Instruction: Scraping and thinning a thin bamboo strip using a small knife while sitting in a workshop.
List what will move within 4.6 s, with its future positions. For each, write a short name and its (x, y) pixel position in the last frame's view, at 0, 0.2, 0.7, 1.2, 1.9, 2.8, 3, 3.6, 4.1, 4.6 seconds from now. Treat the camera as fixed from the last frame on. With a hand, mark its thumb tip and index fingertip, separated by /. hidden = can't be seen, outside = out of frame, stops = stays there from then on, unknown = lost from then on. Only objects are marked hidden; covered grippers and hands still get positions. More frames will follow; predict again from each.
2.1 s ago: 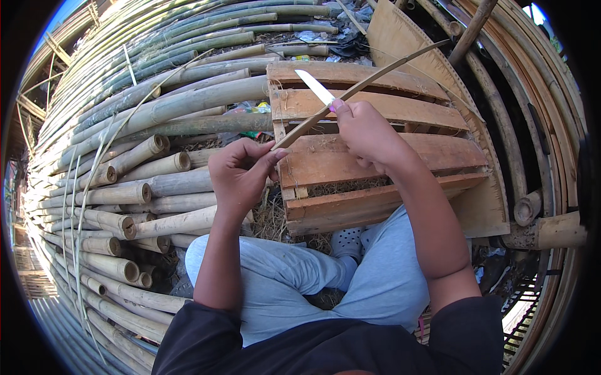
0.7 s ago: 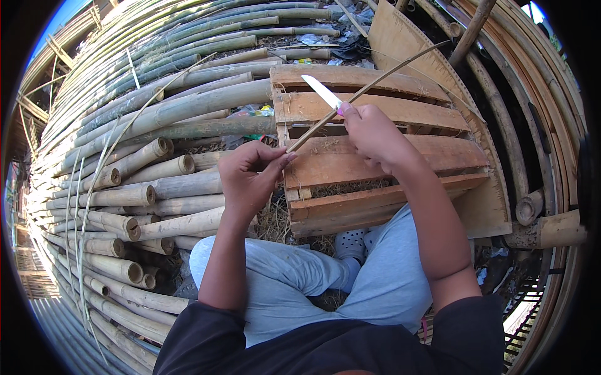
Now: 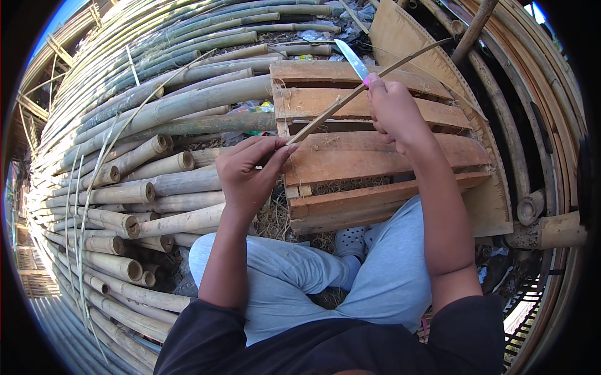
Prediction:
small knife with pink handle: (364, 77) (341, 95) (332, 105) (369, 78) (338, 94) (344, 85) (350, 81) (398, 50) (381, 81) (360, 89)
right hand: (361, 80)/(365, 106) (351, 92)/(356, 116) (345, 98)/(344, 122) (356, 90)/(363, 115) (320, 108)/(344, 129) (328, 106)/(334, 111) (336, 105)/(336, 114) (385, 60)/(376, 68) (378, 78)/(382, 100) (366, 83)/(366, 109)

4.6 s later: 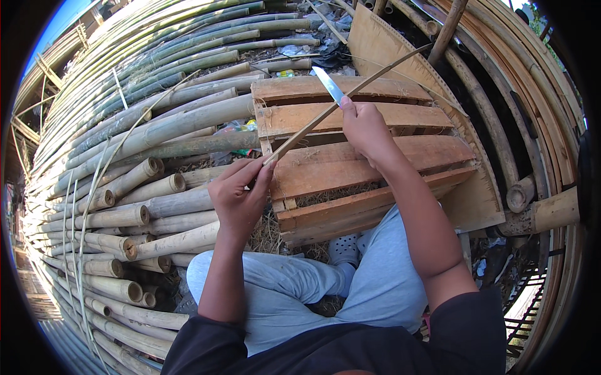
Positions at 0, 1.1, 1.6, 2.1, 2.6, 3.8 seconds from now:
small knife with pink handle: (340, 99) (346, 91) (320, 113) (313, 124) (327, 114) (326, 110)
right hand: (345, 93)/(348, 118) (340, 91)/(341, 118) (328, 106)/(335, 134) (319, 115)/(328, 145) (331, 108)/(335, 137) (309, 120)/(320, 132)

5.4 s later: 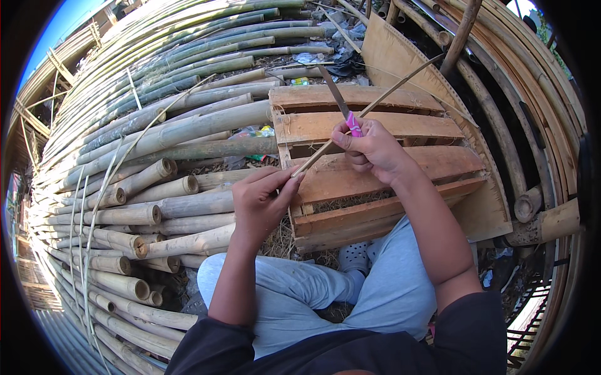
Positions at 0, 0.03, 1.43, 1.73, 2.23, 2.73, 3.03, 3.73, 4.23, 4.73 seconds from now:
small knife with pink handle: (347, 114) (347, 114) (336, 144) (353, 171) (362, 103) (346, 120) (348, 123) (360, 120) (356, 124) (405, 101)
thin bamboo strip: (363, 112) (363, 113) (361, 113) (363, 110) (383, 99) (393, 97) (394, 99) (373, 103) (368, 113) (376, 108)
left hand: (297, 175)/(297, 164) (297, 175)/(297, 164) (295, 173)/(294, 163) (295, 173)/(293, 161) (293, 175)/(297, 157) (323, 160)/(322, 156) (326, 163)/(324, 160) (332, 153)/(327, 151) (327, 166)/(327, 153) (308, 174)/(304, 169)
right hand: (333, 135)/(338, 136) (333, 135)/(338, 136) (334, 171)/(339, 166) (361, 202)/(362, 191) (351, 119)/(350, 114) (343, 140)/(345, 132) (341, 141)/(342, 129) (353, 130)/(353, 117) (352, 137)/(352, 123) (411, 114)/(405, 122)

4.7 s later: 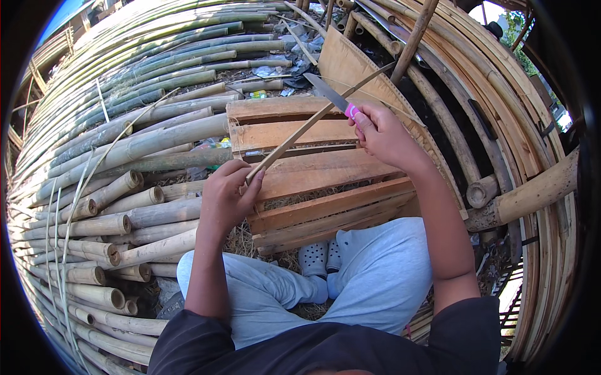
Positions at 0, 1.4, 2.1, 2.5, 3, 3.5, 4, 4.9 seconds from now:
small knife with pink handle: (347, 108) (332, 103) (307, 120) (320, 110) (317, 112) (291, 133) (287, 138) (291, 142)
thin bamboo strip: (319, 115) (313, 119) (308, 120) (309, 122) (309, 122) (305, 123) stops
left hand: (261, 175)/(258, 172) (265, 168)/(270, 164) stops
right hand: (352, 119)/(348, 126) (325, 102)/(332, 121) (310, 111)/(319, 132) (318, 107)/(321, 128) (310, 109)/(318, 131) (297, 120)/(308, 142) (294, 126)/(304, 151) (297, 136)/(304, 155)

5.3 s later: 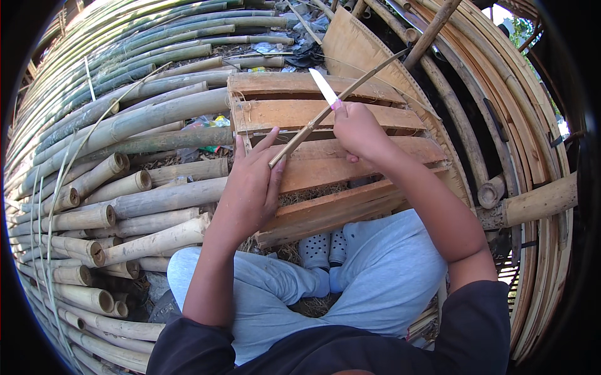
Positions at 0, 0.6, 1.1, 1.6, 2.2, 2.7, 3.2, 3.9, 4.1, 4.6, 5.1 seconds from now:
small knife with pink handle: (334, 102) (304, 124) (315, 100) (307, 113) (317, 127) (377, 134) (364, 87) (356, 86) (357, 87) (337, 93) (342, 92)
left hand: (275, 163)/(281, 150) (269, 161)/(276, 151) (274, 165)/(283, 150) (271, 161)/(279, 147) (274, 163)/(282, 145) (276, 160)/(282, 153) (273, 161)/(278, 154) (277, 164)/(288, 153) (279, 162)/(292, 157) (276, 164)/(286, 151) (275, 163)/(283, 146)
right hand: (322, 115)/(324, 140) (312, 121)/(316, 142) (300, 123)/(312, 125) (307, 132)/(310, 127) (313, 141)/(317, 135) (365, 152)/(362, 150) (368, 81)/(362, 99) (359, 82)/(358, 107) (361, 81)/(363, 106) (349, 81)/(356, 103) (344, 84)/(350, 110)

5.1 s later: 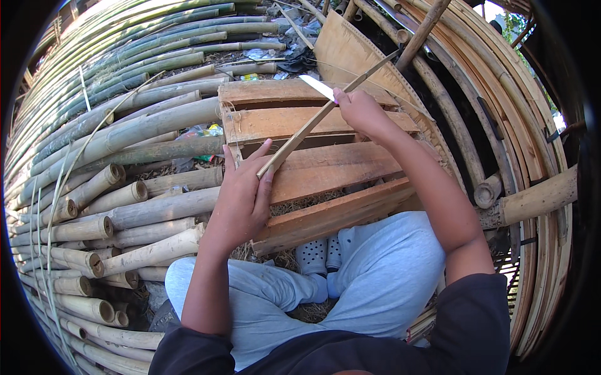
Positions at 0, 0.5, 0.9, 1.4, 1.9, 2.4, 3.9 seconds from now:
small knife with pink handle: (333, 97) (338, 96) (311, 116) (326, 101) (291, 130) (329, 99) (296, 132)
right hand: (336, 88)/(343, 114) (331, 96)/(339, 122) (321, 100)/(333, 128) (321, 99)/(330, 125) (300, 115)/(313, 140) (321, 96)/(331, 124) (308, 109)/(323, 131)

